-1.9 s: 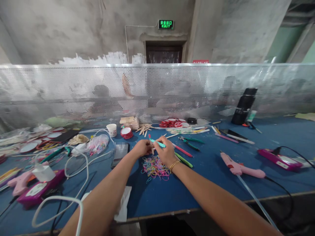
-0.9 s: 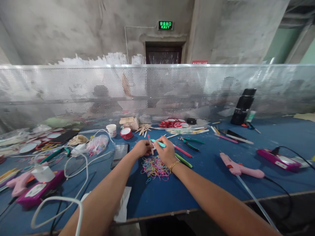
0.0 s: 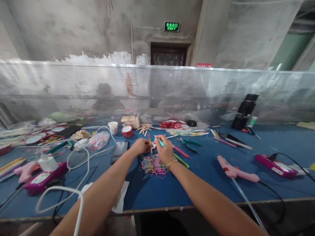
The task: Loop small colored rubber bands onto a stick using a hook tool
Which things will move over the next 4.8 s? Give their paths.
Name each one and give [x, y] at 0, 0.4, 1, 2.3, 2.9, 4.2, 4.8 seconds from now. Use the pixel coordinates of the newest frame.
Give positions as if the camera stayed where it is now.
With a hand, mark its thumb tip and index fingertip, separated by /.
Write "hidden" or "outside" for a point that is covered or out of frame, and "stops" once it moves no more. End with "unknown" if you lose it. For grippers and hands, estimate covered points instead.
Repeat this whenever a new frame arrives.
right hand: [156, 139]/[155, 139] [157, 139]/[156, 138] [160, 137]/[156, 137] [158, 141]/[158, 145] stops

